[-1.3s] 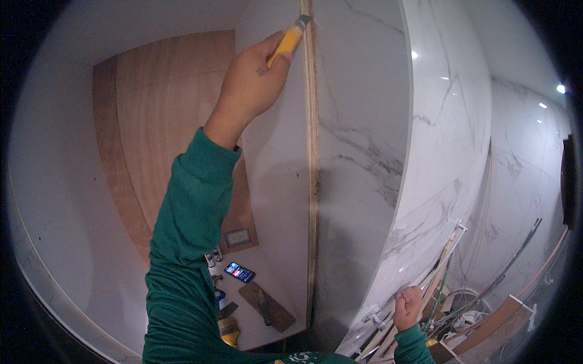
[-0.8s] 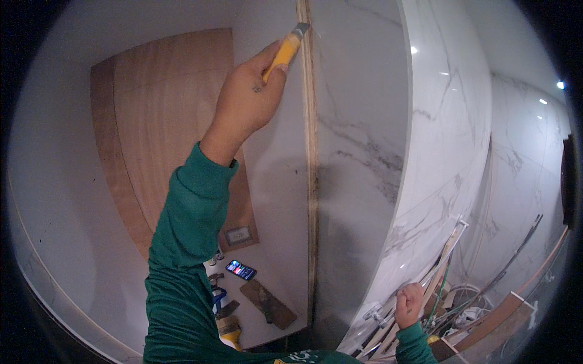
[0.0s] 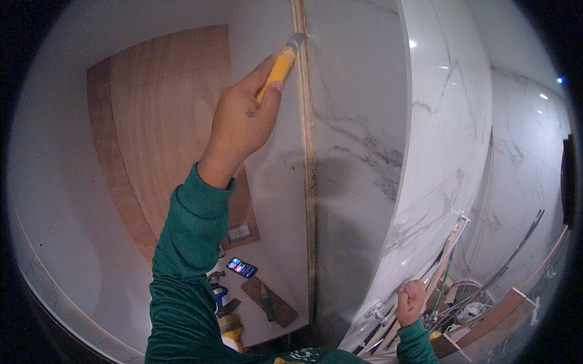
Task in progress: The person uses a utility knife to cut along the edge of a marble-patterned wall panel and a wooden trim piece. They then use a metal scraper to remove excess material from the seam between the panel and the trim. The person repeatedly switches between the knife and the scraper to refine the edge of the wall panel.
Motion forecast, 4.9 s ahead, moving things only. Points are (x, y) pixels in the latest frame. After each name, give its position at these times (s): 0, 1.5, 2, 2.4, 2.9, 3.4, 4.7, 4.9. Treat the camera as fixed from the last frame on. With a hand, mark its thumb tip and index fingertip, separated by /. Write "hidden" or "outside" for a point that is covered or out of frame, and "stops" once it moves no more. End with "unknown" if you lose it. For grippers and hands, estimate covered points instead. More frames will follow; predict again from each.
yellow utility knife: (282, 64) (355, 209) (385, 203) outside outside outside outside outside
left hand: (278, 83)/(275, 59) (342, 241)/(334, 197) (372, 238)/(367, 174) (350, 185)/(345, 146) (331, 181)/(335, 147) (334, 182)/(341, 149) (331, 178)/(340, 150) (331, 177)/(340, 151)
right hand: (401, 291)/(406, 296) (418, 292)/(418, 279) (362, 226)/(372, 206) outside outside outside outside outside

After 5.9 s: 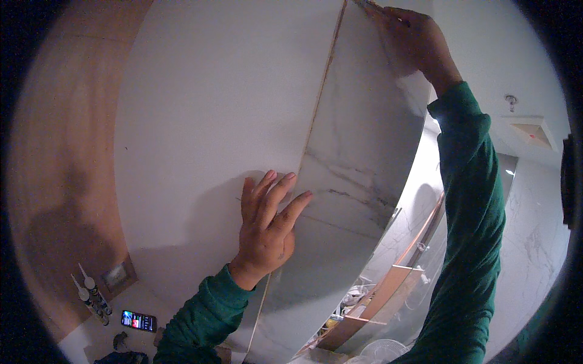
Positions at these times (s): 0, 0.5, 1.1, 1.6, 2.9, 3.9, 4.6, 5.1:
yellow utility knife: (378, 13) (380, 17) (368, 73) (355, 68) (346, 69) (352, 62) (354, 84) (344, 107)
right hand: (386, 19)/(378, 5) (393, 24)/(391, 16) (384, 99)/(377, 67) (361, 85)/(359, 69) (353, 82)/(351, 66) (357, 77)/(354, 64) (363, 105)/(358, 78) (354, 128)/(351, 99)

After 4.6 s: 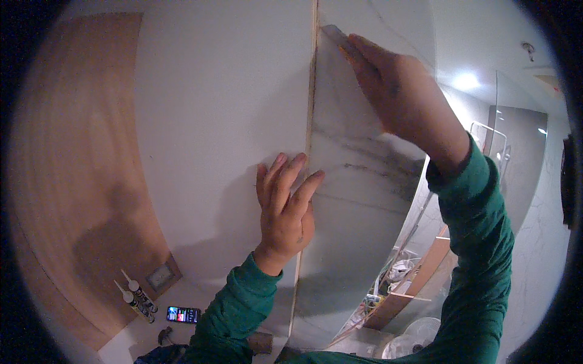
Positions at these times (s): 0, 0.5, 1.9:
yellow utility knife: (347, 48) (342, 76) (348, 35)
right hand: (362, 68)/(350, 41) (356, 95)/(347, 65) (368, 54)/(355, 33)

